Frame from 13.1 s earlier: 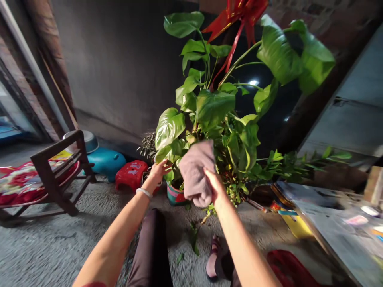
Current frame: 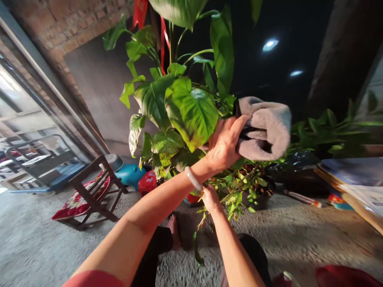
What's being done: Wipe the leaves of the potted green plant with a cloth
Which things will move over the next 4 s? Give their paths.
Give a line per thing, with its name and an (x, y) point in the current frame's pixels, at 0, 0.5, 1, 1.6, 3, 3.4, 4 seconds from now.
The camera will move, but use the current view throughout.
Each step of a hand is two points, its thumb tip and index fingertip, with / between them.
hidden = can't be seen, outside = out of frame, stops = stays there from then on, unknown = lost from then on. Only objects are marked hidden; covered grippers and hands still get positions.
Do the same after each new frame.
grey-pink cloth: (263, 129) (192, 149) (153, 135) (113, 126) (145, 166) (169, 168) (161, 215)
left hand: (241, 144)/(247, 121) (181, 159)/(184, 139) (149, 144)/(144, 129) (115, 140)/(109, 124) (135, 155)/(142, 141) (164, 171)/(169, 157) (156, 208)/(174, 201)

